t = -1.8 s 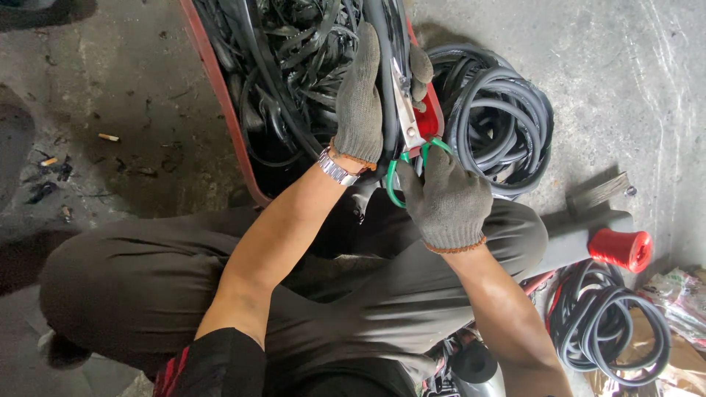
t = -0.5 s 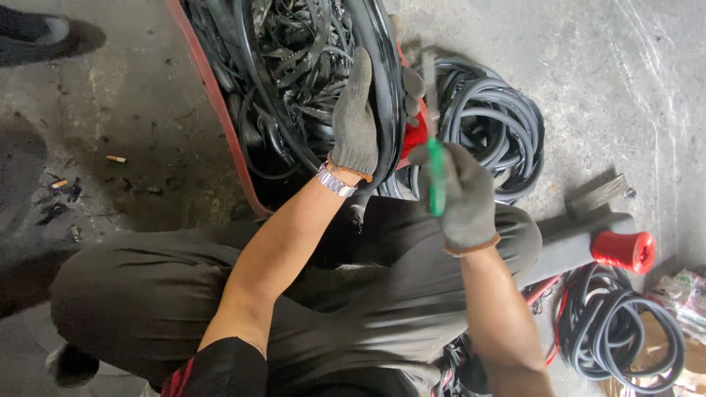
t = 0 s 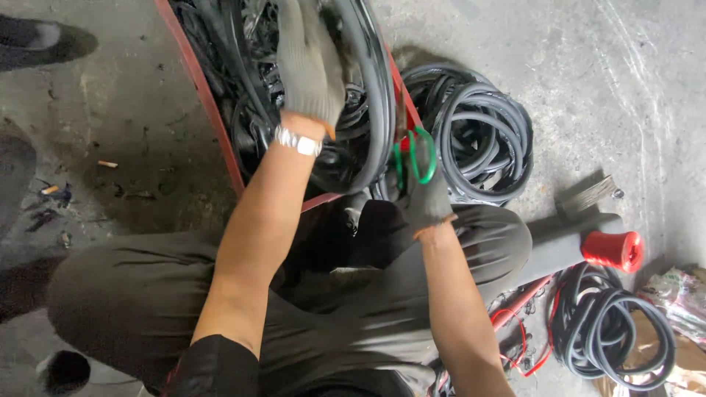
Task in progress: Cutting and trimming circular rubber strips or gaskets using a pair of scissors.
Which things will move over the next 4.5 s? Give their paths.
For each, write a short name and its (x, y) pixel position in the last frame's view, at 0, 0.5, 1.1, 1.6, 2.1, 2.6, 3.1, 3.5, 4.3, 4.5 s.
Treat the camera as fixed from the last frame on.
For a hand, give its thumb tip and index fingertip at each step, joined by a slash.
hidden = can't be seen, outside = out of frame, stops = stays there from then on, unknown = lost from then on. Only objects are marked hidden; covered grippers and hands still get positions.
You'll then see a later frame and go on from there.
green-handled scissors: (413, 138) (415, 170) (378, 172) (381, 167) (384, 161) (387, 168) (381, 155) (384, 151) (404, 155) (404, 156)
black rubber gasket ring: (375, 72) (377, 49) (363, 83) (362, 84) (361, 85) (365, 84) (359, 77) (359, 73) (338, 83) (357, 73)
left hand: (287, 4)/outside (337, 9)/(381, 19) (339, 66)/(381, 85) (332, 70)/(376, 88) (328, 68)/(379, 92) (336, 73)/(372, 75) (333, 69)/(376, 90) (332, 75)/(376, 89) (284, 32)/(324, 28) (319, 49)/(319, 1)
right hand: (423, 143)/(405, 147) (404, 195)/(419, 191) (361, 198)/(397, 183) (367, 196)/(401, 182) (373, 187)/(403, 179) (378, 190)/(405, 177) (366, 181)/(399, 173) (372, 179)/(402, 174) (412, 165)/(390, 175) (398, 178)/(410, 178)

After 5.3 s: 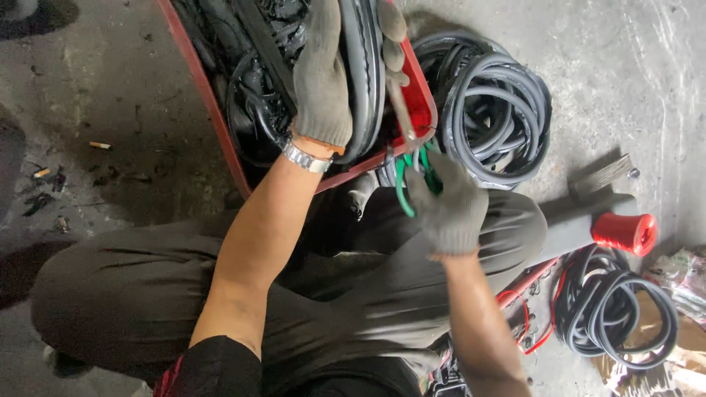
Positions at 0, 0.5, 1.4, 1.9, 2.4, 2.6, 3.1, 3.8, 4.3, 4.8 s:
green-handled scissors: (410, 140) (388, 174) (391, 160) (391, 149) (394, 140) (395, 136) (396, 123) (400, 105) (400, 102) (401, 170)
left hand: (322, 10)/(359, 11) (326, 24)/(377, 20) (330, 21)/(386, 37) (337, 32)/(380, 43) (341, 31)/(390, 52) (342, 33)/(392, 53) (346, 40)/(392, 68) (348, 58)/(374, 55) (349, 66)/(370, 50) outside
right hand: (408, 172)/(428, 155) (380, 208)/(404, 189) (381, 192)/(409, 174) (381, 184)/(409, 167) (383, 176)/(413, 160) (386, 174)/(412, 161) (389, 162)/(416, 145) (398, 144)/(419, 128) (403, 139)/(420, 130) (398, 201)/(419, 183)

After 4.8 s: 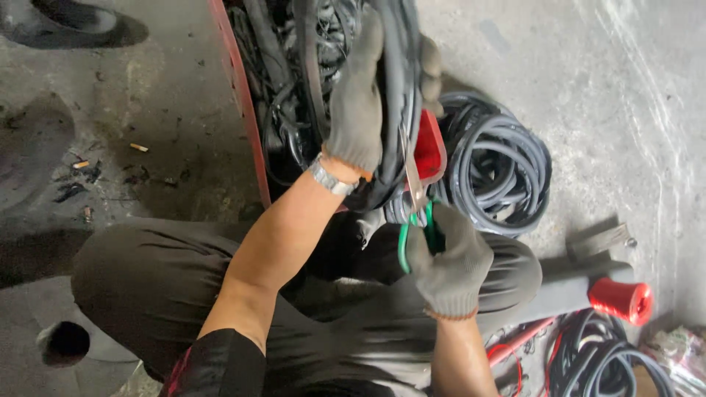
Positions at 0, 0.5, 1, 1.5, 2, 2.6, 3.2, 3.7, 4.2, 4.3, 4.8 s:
green-handled scissors: (417, 196) (404, 201) (403, 195) (403, 191) (407, 183) (446, 173) (384, 183) (389, 180) (421, 189) (413, 187) (403, 207)
black rubber gasket ring: (402, 83) (406, 81) (406, 98) (404, 99) (406, 95) (401, 95) (383, 94) (383, 93) (357, 94) (344, 88) (402, 76)
left hand: (362, 28)/(422, 47) (380, 60)/(427, 82) (384, 70)/(420, 87) (385, 75)/(418, 90) (386, 77)/(419, 94) (375, 63)/(415, 92) (353, 58)/(391, 55) (357, 52)/(398, 76) (313, 18)/(366, 15) (285, 10)/(341, 16) (374, 19)/(421, 44)
right hand: (412, 224)/(433, 209) (393, 221)/(420, 208) (389, 217)/(415, 205) (390, 212)/(417, 202) (392, 207)/(420, 197) (442, 194)/(449, 191) (370, 206)/(405, 190) (378, 201)/(400, 194) (419, 204)/(415, 203) (413, 206)/(412, 204) (394, 230)/(414, 216)

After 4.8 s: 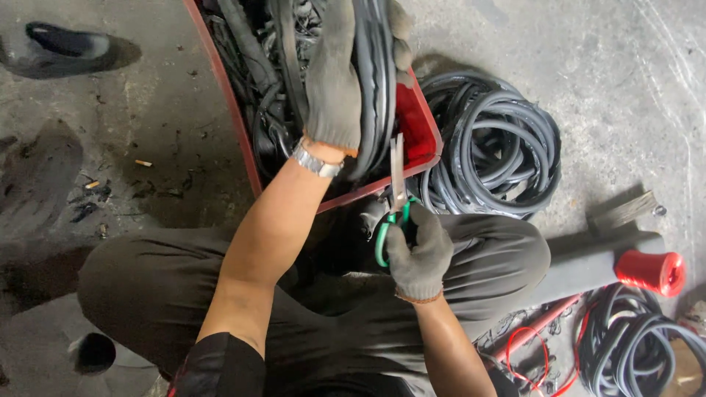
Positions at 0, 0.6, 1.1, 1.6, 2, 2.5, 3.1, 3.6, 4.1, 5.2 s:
green-handled scissors: (399, 200) (361, 194) (360, 188) (365, 188) (369, 185) (374, 184) (383, 173) (387, 158) (386, 186) (394, 171)
black rubber gasket ring: (376, 66) (340, 86) (345, 91) (353, 90) (357, 89) (360, 93) (373, 90) stops
left hand: (338, 11)/(394, 32) (295, 35)/(315, 42) (304, 53)/(317, 57) (321, 47)/(327, 51) (318, 47)/(342, 51) (333, 50)/(366, 51) (351, 62)/(383, 67) (355, 62)/(386, 75) (347, 61)/(380, 69) (346, 62)/(383, 81)
right hand: (391, 224)/(411, 208) (358, 214)/(376, 209) (354, 211)/(373, 197) (357, 210)/(379, 197) (360, 208)/(378, 199) (366, 208)/(386, 198) (375, 200)/(396, 193) (379, 185)/(399, 178) (377, 212)/(401, 198) (389, 195)/(408, 187)

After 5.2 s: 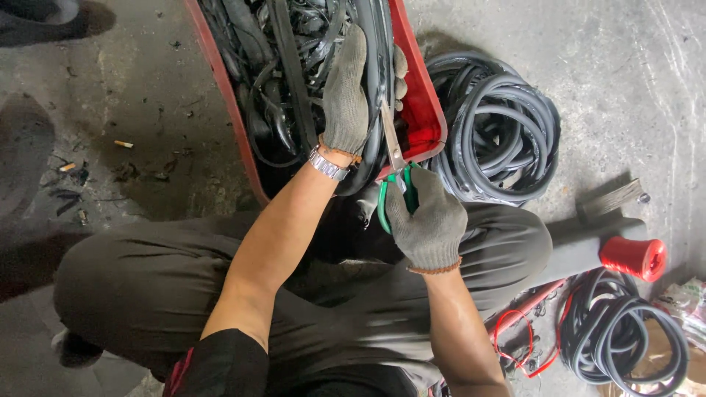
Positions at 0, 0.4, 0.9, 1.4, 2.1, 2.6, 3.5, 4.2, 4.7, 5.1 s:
green-handled scissors: (397, 158) (393, 149) (394, 139) (394, 112) (401, 160) (375, 166) (343, 192) (350, 155) (363, 99) (393, 47)
black rubber gasket ring: (379, 66) (379, 62) (381, 58) (372, 59) (372, 54) (341, 49) (298, 66) (314, 61) (334, 62) (355, 60)
left hand: (351, 36)/(390, 59) (353, 38)/(391, 63) (358, 45)/(389, 58) (352, 40)/(381, 52) outside (337, 3)/outside (256, 6)/(276, 21) (284, 13)/outside (323, 24)/outside (342, 28)/outside
right hand: (391, 183)/(411, 174) (385, 178)/(409, 166) (383, 167)/(406, 163) (386, 141)/(410, 142) (399, 183)/(405, 178) (374, 190)/(379, 182) (344, 215)/(356, 197) (348, 183)/(365, 174) (362, 125)/(373, 131) (399, 73)/(386, 74)

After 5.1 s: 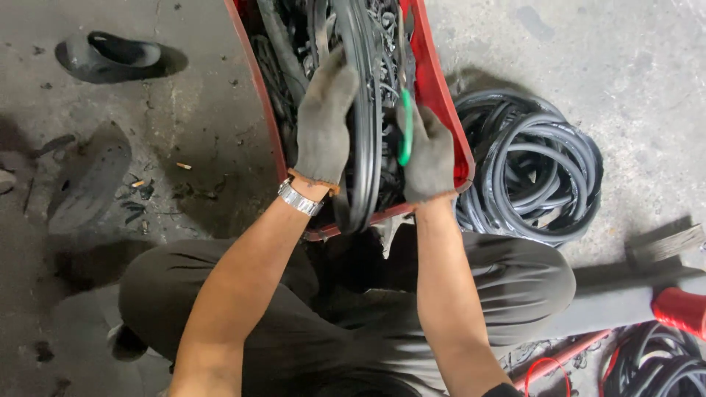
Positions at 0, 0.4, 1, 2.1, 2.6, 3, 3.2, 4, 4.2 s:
green-handled scissors: (405, 86) (399, 164) (401, 177) (375, 169) (399, 149) (381, 181) (373, 195) (372, 170) (379, 146)
black rubber gasket ring: (365, 99) (334, 101) (369, 80) (359, 86) (382, 99) (353, 105) (348, 99) (349, 86) (359, 85)
left hand: (349, 74)/(339, 44) (305, 19)/(319, 15) (362, 55)/(362, 46) (353, 80)/(336, 40) (364, 97)/(361, 65) (344, 61)/(359, 68) (335, 58)/(339, 29) (336, 64)/(329, 31) (347, 69)/(334, 36)
right hand: (409, 109)/(400, 110) (412, 171)/(401, 172) (402, 202)/(400, 195) (369, 196)/(384, 187) (401, 172)/(404, 179) (382, 210)/(389, 202) (372, 224)/(382, 214) (367, 198)/(383, 193) (377, 174)/(389, 175)

